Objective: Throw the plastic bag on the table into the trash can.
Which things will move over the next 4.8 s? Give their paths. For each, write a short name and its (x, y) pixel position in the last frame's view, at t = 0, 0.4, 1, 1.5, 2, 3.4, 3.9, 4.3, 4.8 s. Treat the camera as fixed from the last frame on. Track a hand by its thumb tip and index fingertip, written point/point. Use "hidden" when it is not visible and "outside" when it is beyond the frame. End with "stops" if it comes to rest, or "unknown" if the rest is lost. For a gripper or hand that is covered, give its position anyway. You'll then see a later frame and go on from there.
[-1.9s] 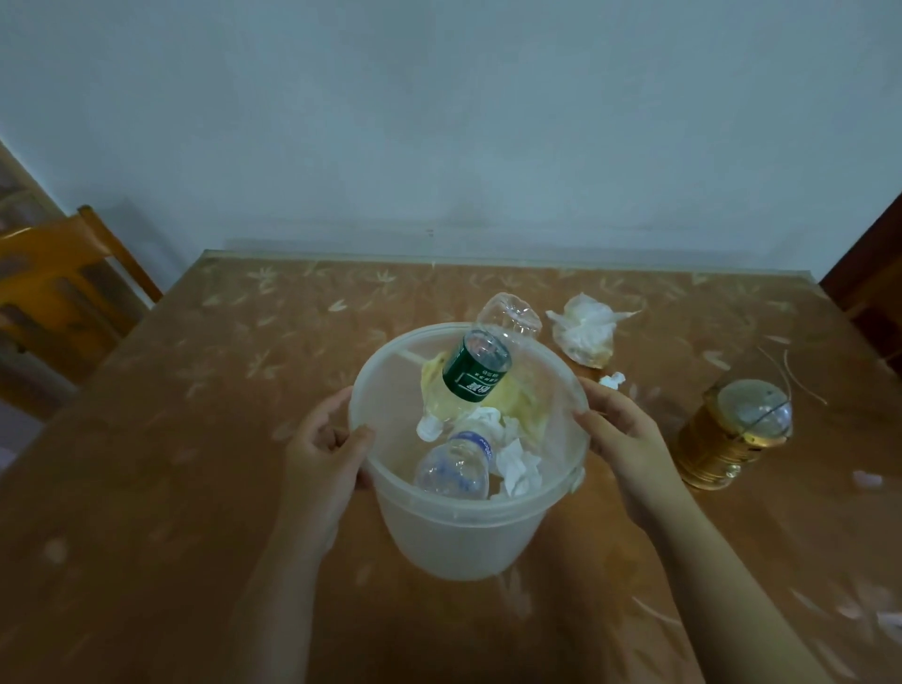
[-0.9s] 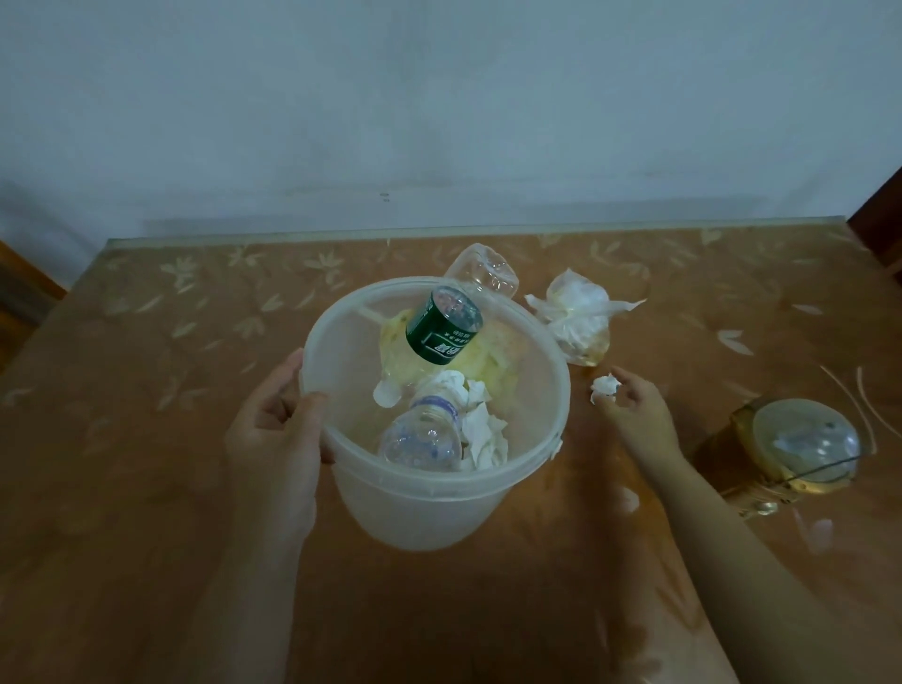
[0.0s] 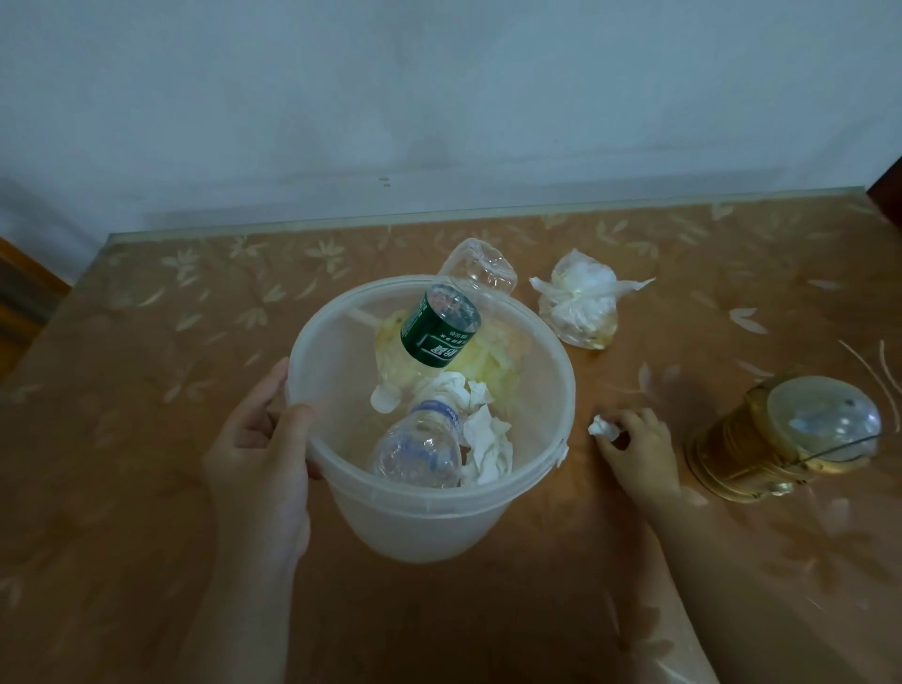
translucent white plastic trash bucket: (431, 417) (421, 471) (368, 604) (364, 619) (367, 559) hidden hidden hidden (362, 571)
knotted white plastic bag: (581, 299) (581, 299) (581, 299) (581, 299) (581, 299) (578, 299) (578, 388) (592, 388) (630, 387)
small crumpled white tissue: (603, 427) (604, 491) (612, 517) (497, 573) hidden hidden hidden hidden hidden
left hand: (304, 406)/(285, 358) (279, 458)/(254, 409) (201, 577)/(200, 510) (201, 590)/(166, 517) (212, 522)/(173, 455) unknown
right hand: (597, 429)/(602, 419) (597, 494)/(608, 502) (604, 526)/(617, 530) (517, 580)/(510, 577) (579, 454)/(584, 427) (604, 280)/(604, 282) (607, 303)/(605, 299) unknown

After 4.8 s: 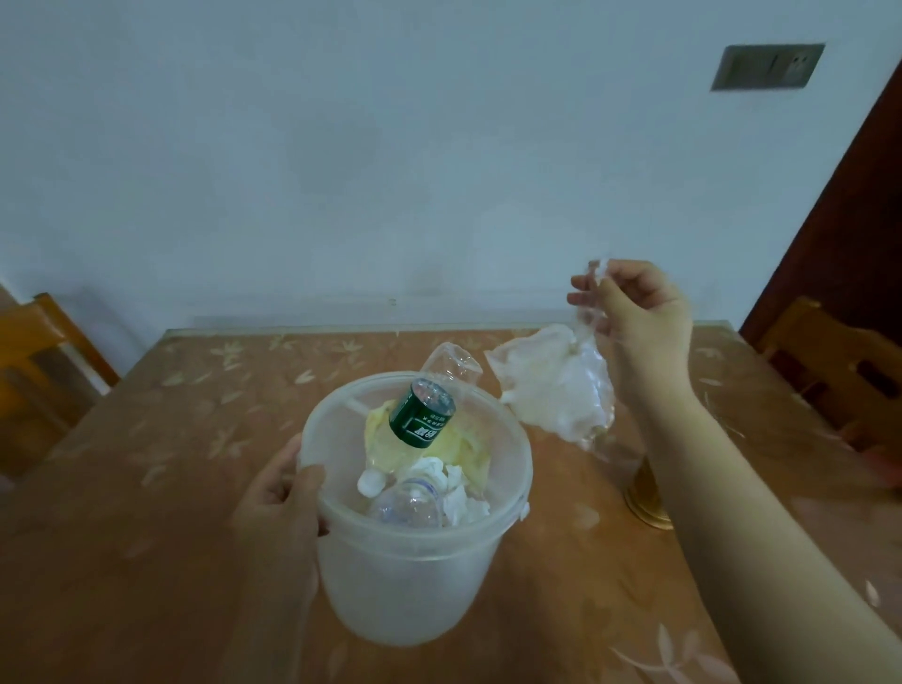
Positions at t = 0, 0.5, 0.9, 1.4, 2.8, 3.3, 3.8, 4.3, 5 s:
translucent white plastic trash bucket: (413, 505) (404, 518) (396, 524) (397, 527) outside outside hidden outside outside
knotted white plastic bag: (557, 382) (454, 435) (445, 476) (448, 481) outside outside hidden outside outside
left hand: (316, 468)/(299, 432) (296, 486)/(282, 442) (290, 495)/(272, 450) (284, 505)/(271, 461) outside outside unknown
right hand: (593, 271)/(594, 269) (476, 304)/(471, 299) (458, 399)/(450, 396) (522, 449)/(524, 425) outside outside unknown

